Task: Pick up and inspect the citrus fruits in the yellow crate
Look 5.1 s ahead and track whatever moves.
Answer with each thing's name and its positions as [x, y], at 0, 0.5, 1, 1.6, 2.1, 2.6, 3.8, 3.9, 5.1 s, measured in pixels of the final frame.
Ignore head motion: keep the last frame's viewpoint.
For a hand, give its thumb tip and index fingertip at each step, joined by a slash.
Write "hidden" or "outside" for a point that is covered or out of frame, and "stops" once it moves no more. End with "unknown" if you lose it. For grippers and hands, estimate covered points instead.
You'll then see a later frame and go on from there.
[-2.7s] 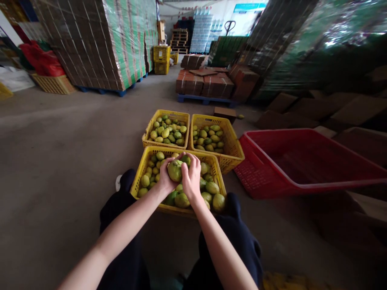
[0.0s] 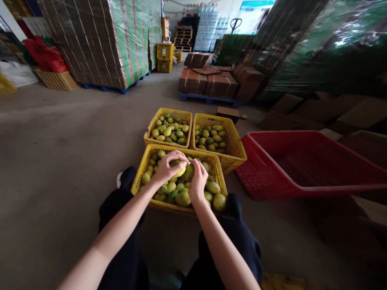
round green citrus fruit: [188, 172] [180, 168] [180, 170] [178, 169] [185, 168] [190, 168] [184, 170] [183, 170] [185, 175]
smooth yellow-green citrus fruit: [178, 168] [166, 166] [166, 167] [163, 166] [165, 159] [171, 159] [154, 166] [153, 166] [162, 168]
left hand: [187, 164]/[186, 166] [164, 154]/[166, 156] [163, 159]/[167, 155] [160, 158]/[163, 157] [163, 150]/[173, 149] [168, 154]/[174, 149] [147, 158]/[162, 158] [146, 158]/[159, 157] [163, 156]/[167, 156]
right hand: [195, 159]/[189, 164] [184, 156]/[181, 164] [184, 155]/[181, 168] [181, 160]/[180, 163] [187, 157]/[185, 158] [198, 160]/[193, 159] [185, 163]/[182, 164] [184, 164]/[182, 163] [189, 159]/[182, 164]

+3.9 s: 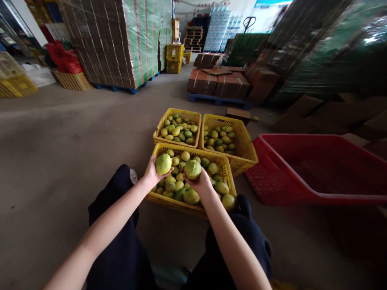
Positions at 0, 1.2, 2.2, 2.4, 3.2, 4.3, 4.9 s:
round green citrus fruit: [192, 169] [195, 173] [193, 167] [199, 170] [210, 169] [194, 137] hidden
smooth yellow-green citrus fruit: [163, 164] [173, 165] [169, 156] [170, 158] [190, 162] [151, 151] [158, 158]
left hand: [157, 155]/[169, 155] [174, 153]/[179, 153] [165, 151]/[173, 147] [166, 151]/[174, 146] [182, 154]/[189, 147] [146, 148]/[150, 141] [153, 153]/[156, 147]
right hand: [194, 162]/[191, 162] [200, 158]/[193, 162] [198, 161]/[194, 158] [202, 160]/[197, 159] [220, 165]/[218, 159] [199, 133]/[195, 135] [198, 179]/[198, 179]

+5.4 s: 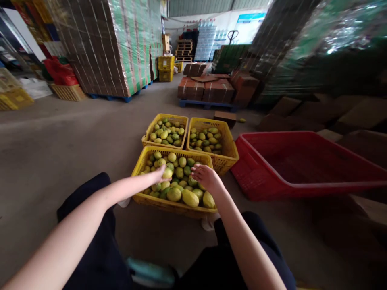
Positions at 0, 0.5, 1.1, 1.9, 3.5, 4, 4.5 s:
large oblong green citrus fruit: hidden hidden hidden [206, 166] [225, 177] [231, 175] [221, 164]
left hand: [167, 161]/[166, 162] [179, 167]/[176, 167] [171, 171]/[171, 162] [196, 144]/[195, 151] unknown
right hand: [199, 165]/[198, 164] [218, 163]/[219, 160] [227, 160]/[228, 159] [210, 155]/[204, 156] [233, 168]/[226, 167] [239, 167]/[231, 166] [232, 156]/[218, 153]

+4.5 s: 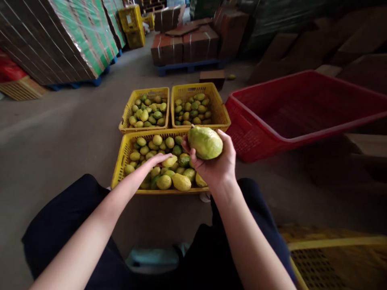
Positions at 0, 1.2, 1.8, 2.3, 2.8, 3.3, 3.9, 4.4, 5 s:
large oblong green citrus fruit: [205, 143] [150, 149] [158, 144] [157, 146] [155, 143] [154, 141] [144, 134] [140, 132] [136, 137]
large wrinkled yellow citrus fruit: hidden [131, 146] [136, 142] [136, 145] [141, 141] [140, 145] [126, 140] [116, 136] [124, 140]
right hand: [216, 129]/[199, 128] [155, 132]/[146, 139] [165, 130]/[156, 134] [168, 134]/[156, 137] unknown

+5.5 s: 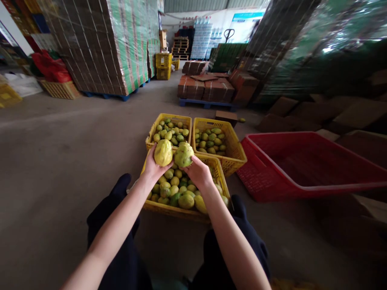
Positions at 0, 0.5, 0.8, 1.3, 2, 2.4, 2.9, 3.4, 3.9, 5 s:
large oblong green citrus fruit: [184, 155] [191, 157] [191, 160] [190, 163] [186, 165] [194, 165] [193, 164] [187, 166] stops
large wrinkled yellow citrus fruit: [163, 153] [160, 153] [163, 154] [161, 154] [168, 160] [164, 157] [163, 157] [163, 156] [156, 148] [161, 161]
left hand: [157, 143]/[165, 144] [153, 142]/[159, 142] [159, 148]/[166, 144] [156, 143]/[162, 142] [165, 153]/[172, 149] [158, 149]/[166, 147] [157, 148]/[165, 146] [157, 150]/[162, 144] [148, 139]/[163, 135] [157, 150]/[165, 149]
right hand: [190, 156]/[186, 154] [197, 151]/[190, 152] [196, 152]/[190, 153] [195, 153]/[186, 153] [189, 153]/[186, 154] [195, 155]/[189, 154] [198, 154]/[190, 155] [190, 161]/[186, 157] [192, 159]/[190, 160] [189, 164]/[183, 159]

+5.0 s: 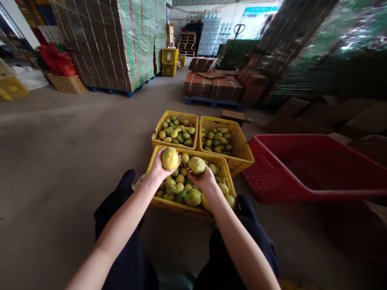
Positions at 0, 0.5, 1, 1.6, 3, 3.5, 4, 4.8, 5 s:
large oblong green citrus fruit: [197, 165] [199, 156] [193, 157] [177, 156] [182, 160] [181, 158] [180, 157] [175, 152] [178, 151]
large wrinkled yellow citrus fruit: [170, 159] [185, 161] [184, 171] [211, 162] [199, 164] [200, 164] [198, 161] [199, 161] [202, 161]
left hand: [166, 147]/[174, 147] [180, 148]/[190, 145] unknown
right hand: [197, 163]/[192, 158] [194, 156]/[198, 151] [172, 179]/[182, 158] [195, 168]/[211, 152] [188, 170]/[198, 151] [201, 154]/[195, 157] [199, 153]/[199, 155] [205, 152]/[201, 153] [206, 151]/[203, 152]

